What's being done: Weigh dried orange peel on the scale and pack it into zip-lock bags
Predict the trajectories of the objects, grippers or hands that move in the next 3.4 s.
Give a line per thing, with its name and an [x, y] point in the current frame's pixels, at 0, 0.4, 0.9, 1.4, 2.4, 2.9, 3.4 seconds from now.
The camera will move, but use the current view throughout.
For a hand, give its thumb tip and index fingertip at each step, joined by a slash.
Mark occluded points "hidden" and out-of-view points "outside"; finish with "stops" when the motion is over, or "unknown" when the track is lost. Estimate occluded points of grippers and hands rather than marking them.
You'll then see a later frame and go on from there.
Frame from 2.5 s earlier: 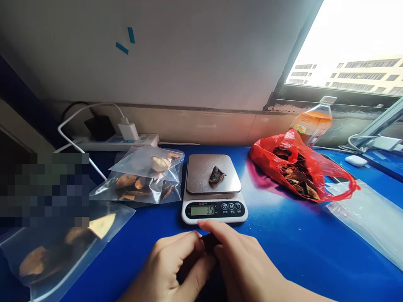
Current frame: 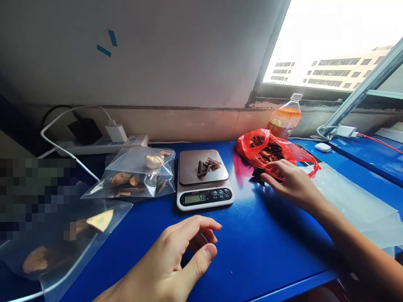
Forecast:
large orange-brown peel piece: [259, 174] [248, 189] [200, 210] [210, 212] [218, 263] [218, 247] [201, 219]
left hand: [216, 243]/[219, 232] [217, 231]/[215, 215] [208, 218]/[212, 208] [213, 226]/[215, 201] [227, 279]/[225, 250] unknown
right hand: [264, 172]/[266, 171] [253, 186]/[247, 191] [210, 222]/[202, 206] [212, 214]/[218, 210] [227, 260]/[240, 277] [219, 236]/[223, 243] [221, 227]/[225, 233]

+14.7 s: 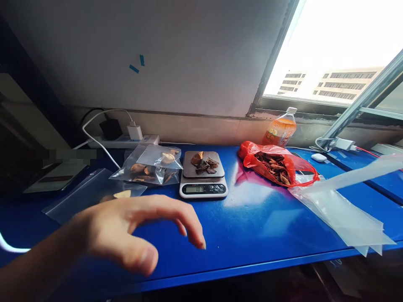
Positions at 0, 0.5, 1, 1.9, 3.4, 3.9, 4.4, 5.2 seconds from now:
clear zip-lock bag: [304, 211] [186, 246] [183, 236] [210, 236] [203, 238] [204, 241] [203, 243] [190, 229]
dark curled orange peel piece: [201, 169] [201, 169] [201, 169] [197, 165] [193, 235] [193, 235] [193, 235] [180, 226]
ragged brown orange peel piece: [212, 164] [212, 164] [212, 164] hidden [208, 161] [211, 168] [204, 230] [195, 223]
large orange-brown peel piece: [197, 159] [197, 159] [197, 159] [197, 159] [197, 159] [197, 159] [196, 158] [190, 199]
left hand: [172, 269]/[204, 246] [177, 204]/[178, 207] [172, 229]/[185, 223] [182, 222]/[181, 230] [178, 218]/[181, 229] [177, 218]/[182, 228] [176, 217]/[184, 225] [175, 183]/[176, 184]

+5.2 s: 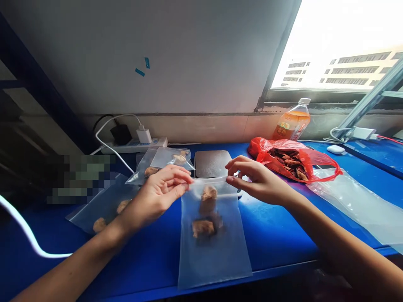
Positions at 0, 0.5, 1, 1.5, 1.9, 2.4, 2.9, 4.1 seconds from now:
clear zip-lock bag: [212, 231] [215, 255] [215, 260] [209, 243] [208, 229] [184, 196] [155, 165] [155, 166]
dark curled orange peel piece: [203, 228] [202, 266] [200, 282] [194, 278] [198, 264] [180, 227] [151, 186] hidden
ragged brown orange peel piece: [216, 224] [220, 256] [223, 272] [220, 269] [223, 252] [200, 221] [168, 183] hidden
large orange-brown peel piece: [208, 200] [215, 218] [220, 220] [217, 208] [215, 202] [195, 203] [162, 171] hidden
left hand: [192, 184]/[193, 184] [200, 193]/[190, 187] [202, 195]/[184, 194] [189, 191]/[158, 195] [182, 186]/[146, 194] [155, 166]/[139, 166] [154, 129]/[147, 123] [191, 174]/[192, 170]
right hand: [224, 180]/[228, 185] [204, 199]/[189, 173] [202, 200]/[182, 181] [208, 192]/[193, 172] [223, 182]/[216, 162] [265, 163]/[265, 154] [297, 142]/[297, 140] [275, 151]/[274, 146]

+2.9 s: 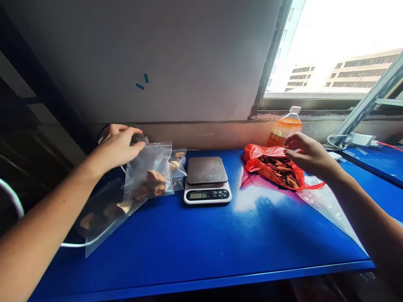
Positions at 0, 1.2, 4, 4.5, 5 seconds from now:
dark strip of orange peel: hidden hidden hidden [254, 156] [217, 168]
left hand: [148, 139]/[144, 133] [181, 181]/[183, 176] [182, 194]/[183, 185] [181, 199]/[184, 190] [181, 200]/[184, 192]
right hand: [284, 150]/[285, 147] [267, 158]/[268, 153] unknown

